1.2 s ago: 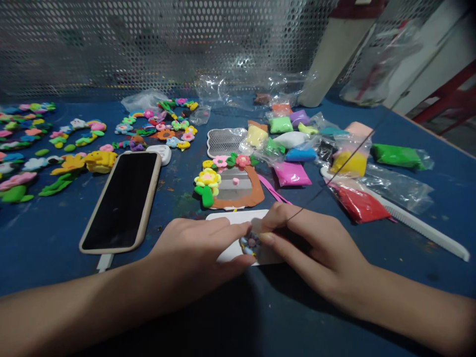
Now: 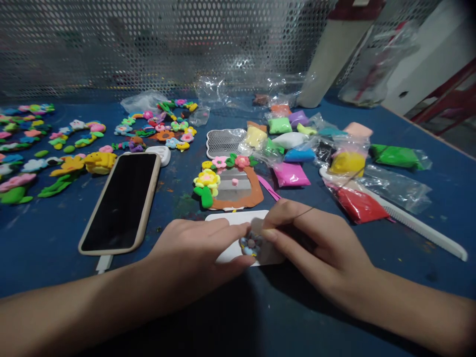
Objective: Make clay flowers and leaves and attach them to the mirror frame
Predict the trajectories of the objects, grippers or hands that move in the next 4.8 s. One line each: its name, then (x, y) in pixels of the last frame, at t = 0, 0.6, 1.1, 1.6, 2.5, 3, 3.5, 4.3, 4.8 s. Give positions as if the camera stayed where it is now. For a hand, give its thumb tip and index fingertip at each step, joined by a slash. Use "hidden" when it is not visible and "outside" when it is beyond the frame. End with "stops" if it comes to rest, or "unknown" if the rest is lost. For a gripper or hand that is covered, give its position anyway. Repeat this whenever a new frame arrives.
light blue clay flower: (251, 245) (258, 249) (252, 239) (252, 232) (255, 159) (253, 167) stops
long thin metal needle: (320, 201) (383, 149) (314, 189) stops
left hand: (246, 256)/(253, 234) (252, 262)/(242, 212) (249, 257)/(250, 226) (245, 238)/(253, 220) (256, 161)/(257, 154) (253, 169)/(256, 160) (253, 170)/(255, 162) (251, 169)/(252, 160) (234, 159)/(236, 162)
right hand: (266, 233)/(266, 249) (280, 221)/(282, 233) (323, 199)/(307, 205) (282, 173)/(260, 170) (292, 142)/(278, 141) (285, 150)/(273, 149) (284, 151)/(272, 150) (261, 164)/(257, 158) (276, 148)/(267, 152)

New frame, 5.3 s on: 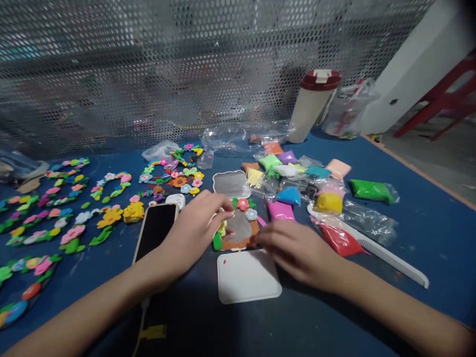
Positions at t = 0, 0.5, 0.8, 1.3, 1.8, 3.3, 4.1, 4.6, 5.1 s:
white rounded plastic board: (248, 275) (250, 277) (249, 287) stops
small pink clay lump: (233, 235) (226, 251) (220, 263) (220, 259) (220, 256) (207, 247) (252, 250) (256, 254) (258, 259)
tiny red clay scrap: (225, 261) (225, 261) (225, 261) (225, 261) (225, 261) hidden hidden hidden (260, 259)
tiny yellow clay scrap: (239, 250) (239, 250) (239, 250) (239, 250) hidden hidden (257, 254) hidden hidden
left hand: (226, 211)/(233, 214) (222, 258)/(226, 243) (217, 256)/(218, 243) (213, 253)/(217, 260) (217, 255)/(223, 255) (204, 247)/(211, 243) (249, 248)/(251, 249) (254, 254)/(256, 257) (255, 252)/(254, 269)
right hand: (268, 248)/(254, 248) (260, 292)/(243, 274) (261, 317)/(243, 284) (255, 269)/(247, 264) (235, 256)/(235, 259) (227, 266)/(222, 272) (258, 251)/(258, 256) (257, 254)/(250, 251) (257, 260)/(259, 269)

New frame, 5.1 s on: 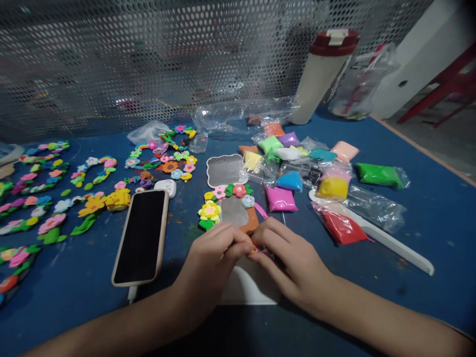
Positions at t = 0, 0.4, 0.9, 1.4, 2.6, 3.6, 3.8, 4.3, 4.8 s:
small pink clay lump: (253, 251) (255, 237) (252, 240) (256, 230) (256, 240) (259, 248) (259, 245) (254, 241) (255, 239)
tiny red clay scrap: (255, 250) (256, 232) (256, 239) hidden hidden hidden hidden hidden hidden
left hand: (250, 243)/(248, 262) (252, 243)/(252, 229) (247, 237)/(250, 242) (253, 236)/(250, 248) (257, 247)/(255, 266) (257, 250)/(256, 265) (257, 248)/(252, 269) (253, 248)/(254, 254) (257, 243)/(255, 254)
right hand: (251, 252)/(254, 261) (261, 235)/(265, 253) (259, 238)/(260, 253) (267, 223)/(268, 231) (265, 229)/(264, 241) (260, 254)/(264, 264) (262, 239)/(264, 257) (264, 240)/(260, 249) (269, 231)/(269, 249)

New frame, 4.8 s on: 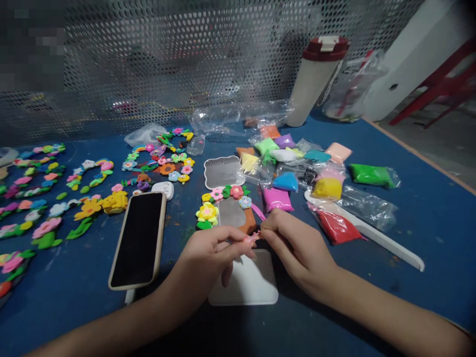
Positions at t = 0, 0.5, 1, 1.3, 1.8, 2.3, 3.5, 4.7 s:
small pink clay lump: (252, 239) (252, 258) (251, 244) (252, 237) (254, 241) (251, 248) (255, 259) (255, 234)
left hand: (254, 243)/(252, 254) (253, 259)/(254, 277) (257, 251)/(254, 251) (255, 252)/(258, 250) (259, 245)/(260, 270) (255, 254)/(254, 267) (263, 259)/(260, 284) (256, 241)/(272, 252)
right hand: (265, 231)/(265, 248) (255, 257)/(257, 263) (266, 215)/(269, 229) (251, 239)/(258, 245) (259, 227)/(268, 250) (255, 247)/(260, 260) (264, 225)/(263, 236) (254, 237)/(254, 236)

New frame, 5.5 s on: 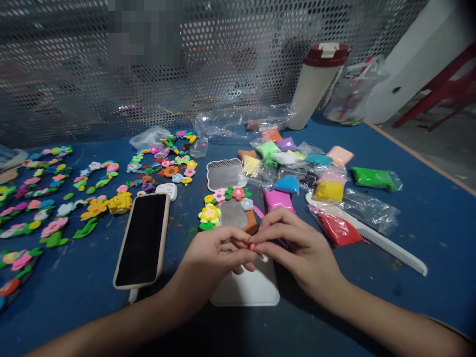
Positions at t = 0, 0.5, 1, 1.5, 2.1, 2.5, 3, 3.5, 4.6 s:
small pink clay lump: (253, 247) (249, 249) (255, 256) (262, 263) (256, 256) (253, 251) (249, 245) (249, 244) (264, 246)
left hand: (261, 254)/(258, 251) (254, 246)/(250, 274) (268, 277)/(270, 294) (267, 268)/(264, 295) (274, 289)/(252, 288) (266, 289)/(255, 299) (253, 244)/(260, 261) (255, 241)/(261, 251) (265, 267)/(248, 261)
right hand: (255, 244)/(251, 244) (257, 250)/(259, 249) (256, 263)/(271, 277) (258, 250)/(271, 272) (255, 279)/(283, 299) (251, 300)/(288, 292) (256, 244)/(248, 227) (259, 241)/(250, 238) (265, 236)/(263, 250)

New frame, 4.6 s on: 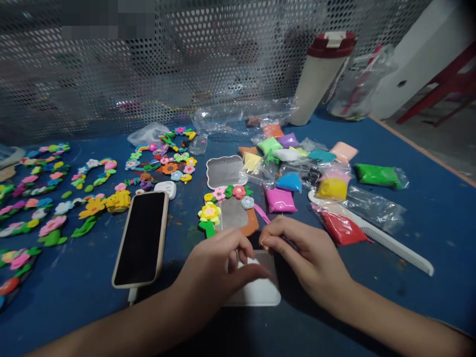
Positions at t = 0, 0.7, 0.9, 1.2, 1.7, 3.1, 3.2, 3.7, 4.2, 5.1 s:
small pink clay lump: (266, 247) (254, 239) (244, 242) (249, 253) (254, 238) (257, 240) (254, 237) (238, 235) (257, 255) (283, 232)
left hand: (266, 268)/(249, 261) (248, 240)/(256, 266) (256, 241)/(265, 223) (266, 248)/(256, 216) (246, 241)/(250, 238) (254, 246)/(248, 249) (255, 245)/(247, 250) (248, 239)/(247, 249) (254, 250)/(265, 269) (269, 269)/(272, 288)
right hand: (266, 236)/(264, 251) (263, 234)/(258, 244) (265, 239)/(254, 229) (255, 258)/(240, 251) (252, 244)/(246, 250) (265, 232)/(258, 249) (263, 241)/(248, 243) (256, 264)/(235, 233) (256, 258)/(246, 242) (281, 234)/(293, 261)

